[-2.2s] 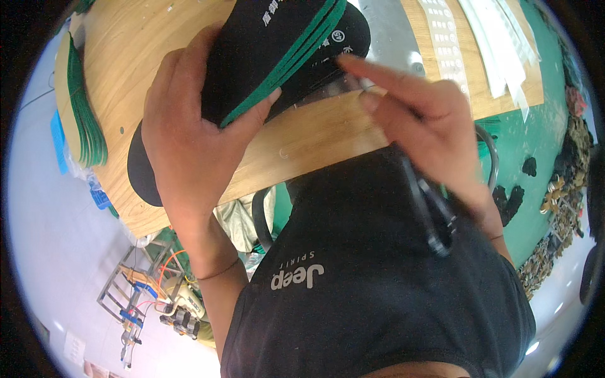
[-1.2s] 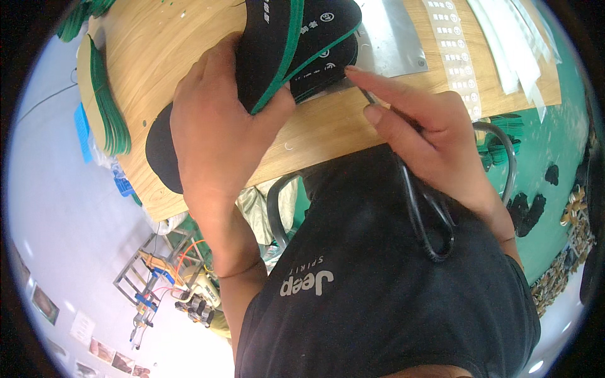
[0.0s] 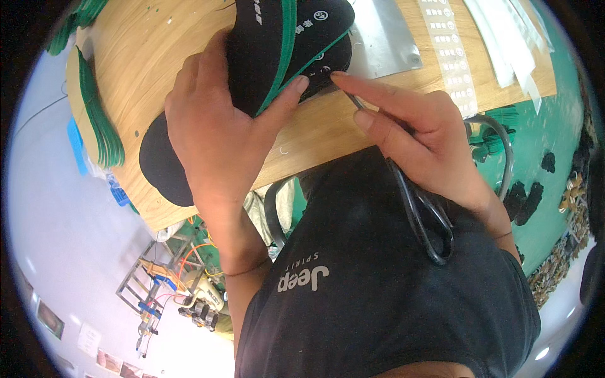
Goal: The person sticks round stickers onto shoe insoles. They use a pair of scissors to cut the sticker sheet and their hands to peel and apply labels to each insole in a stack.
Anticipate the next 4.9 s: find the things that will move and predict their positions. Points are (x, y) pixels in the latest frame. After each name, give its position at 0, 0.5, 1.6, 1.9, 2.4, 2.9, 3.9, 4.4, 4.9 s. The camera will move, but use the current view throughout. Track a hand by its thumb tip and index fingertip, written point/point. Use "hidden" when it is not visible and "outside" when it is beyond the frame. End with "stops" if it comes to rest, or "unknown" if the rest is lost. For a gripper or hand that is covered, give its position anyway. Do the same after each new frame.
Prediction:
black-handled scissors: (395, 168) (383, 175) (380, 175) (387, 167) (363, 179) (383, 168) (395, 162) (389, 176) (391, 166)
left hand: (287, 83)/(230, 38) (291, 80)/(229, 34) (286, 77)/(233, 30) (282, 75)/(235, 31) (281, 73)/(232, 30) (301, 70)/(243, 24) (294, 75)/(237, 29) (298, 75)/(236, 29) (287, 78)/(228, 36)
right hand: (366, 116)/(338, 80) (355, 122)/(325, 85) (355, 124)/(325, 88) (358, 118)/(331, 79) (340, 126)/(313, 91) (355, 119)/(326, 83) (368, 107)/(342, 68) (365, 120)/(337, 81) (362, 119)/(333, 81)

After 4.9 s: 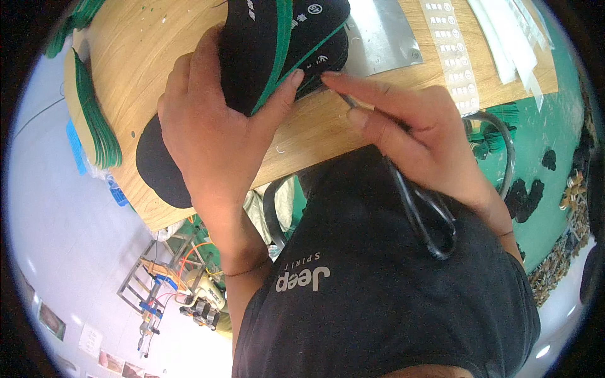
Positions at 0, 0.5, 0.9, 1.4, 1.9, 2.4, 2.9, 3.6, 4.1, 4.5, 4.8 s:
black-handled scissors: (391, 165) (385, 164) (423, 136) (396, 158) (404, 160) (395, 161) (409, 163) (401, 158) (392, 156) (390, 161) (387, 160)
left hand: (284, 76)/(223, 33) (283, 80)/(228, 38) (291, 77)/(230, 35) (293, 77)/(230, 34) (293, 78)/(229, 34) (292, 76)/(227, 32) (289, 78)/(225, 35) (299, 76)/(232, 29) (294, 78)/(224, 32) stops
right hand: (361, 116)/(331, 78) (358, 114)/(328, 76) (395, 85)/(373, 50) (369, 109)/(340, 69) (375, 105)/(347, 66) (371, 107)/(340, 69) (389, 103)/(365, 60) (377, 98)/(352, 59) (369, 105)/(342, 64) (367, 110)/(341, 69) (363, 109)/(337, 68)

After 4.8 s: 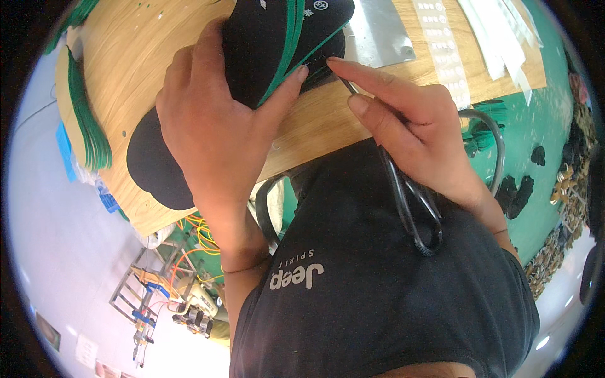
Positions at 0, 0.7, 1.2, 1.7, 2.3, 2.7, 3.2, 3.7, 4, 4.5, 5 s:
black-handled scissors: (385, 153) (384, 156) (382, 164) (382, 158) (386, 163) (377, 165) (375, 156) (386, 153) (381, 156) (398, 151) (386, 153)
right hand: (360, 104)/(334, 64) (361, 107)/(336, 68) (363, 112)/(334, 74) (359, 111)/(336, 75) (365, 110)/(338, 70) (360, 114)/(331, 75) (355, 111)/(330, 74) (366, 100)/(342, 63) (366, 105)/(339, 66) (377, 98)/(356, 58) (365, 105)/(337, 62)

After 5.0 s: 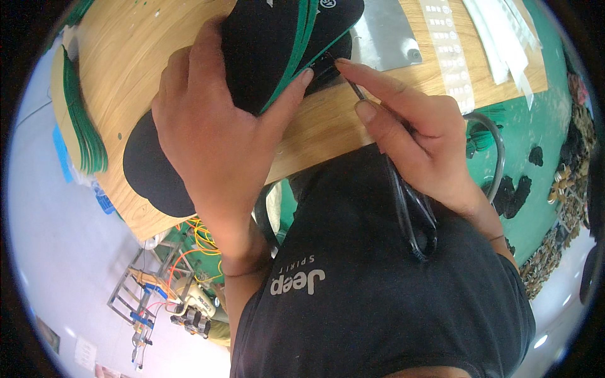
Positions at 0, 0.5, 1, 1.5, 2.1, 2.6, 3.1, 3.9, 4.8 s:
black-handled scissors: (390, 161) (376, 174) (389, 161) (377, 175) (391, 159) (396, 160) (391, 164) (385, 162) (387, 168)
right hand: (369, 111)/(341, 65) (361, 116)/(335, 73) (365, 110)/(342, 65) (359, 117)/(333, 74) (367, 111)/(343, 64) (379, 109)/(353, 61) (369, 110)/(343, 67) (364, 109)/(336, 65) (365, 116)/(342, 75)

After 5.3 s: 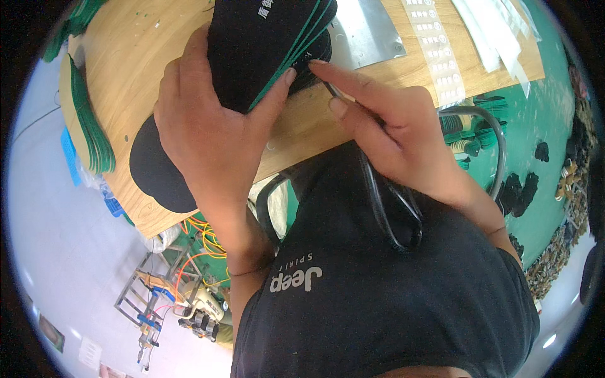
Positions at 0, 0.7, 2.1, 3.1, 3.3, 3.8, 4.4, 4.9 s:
stack of black and green insoles: (236, 81) (238, 82) (241, 91) (193, 111) (160, 114) (134, 122) (159, 104) (156, 110)
black-handled scissors: (365, 156) (384, 146) (517, 17) hidden hidden hidden hidden hidden
left hand: (280, 76)/(208, 34) (285, 77)/(212, 34) (278, 110)/(221, 40) (189, 117)/(163, 61) (121, 101)/(113, 64) (123, 76)/(118, 26) (156, 73)/(126, 21) (173, 86)/(123, 28)
right hand: (345, 105)/(322, 65) (366, 96)/(344, 56) unknown

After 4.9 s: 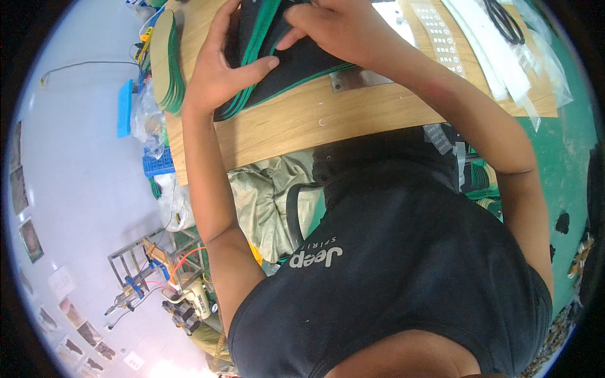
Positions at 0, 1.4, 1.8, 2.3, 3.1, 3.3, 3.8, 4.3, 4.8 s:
stack of black and green insoles: (263, 59) (271, 43) (273, 34) (273, 36) (310, 17) (323, 20) (323, 20) (301, 27) (282, 33)
translucent strip of logo stickers: (441, 40) (441, 40) (441, 40) (441, 40) (441, 40) (441, 40) (370, 120) (430, 70) (394, 76)
left hand: (267, 58)/(245, 6) (245, 16)/outside (251, 10)/outside (265, 19)/outside (316, 25)/outside (294, 25)/outside (351, 95)/(357, 86) (327, 42)/outside (289, 18)/(296, 6)
right hand: (293, 16)/(272, 4) (378, 47)/(388, 18) (372, 42)/(387, 20) (375, 43)/(394, 24) (421, 8)/(429, 9) (434, 11)/(438, 13) (402, 137)/(404, 118) (444, 30)/(432, 34) (387, 33)/(382, 42)

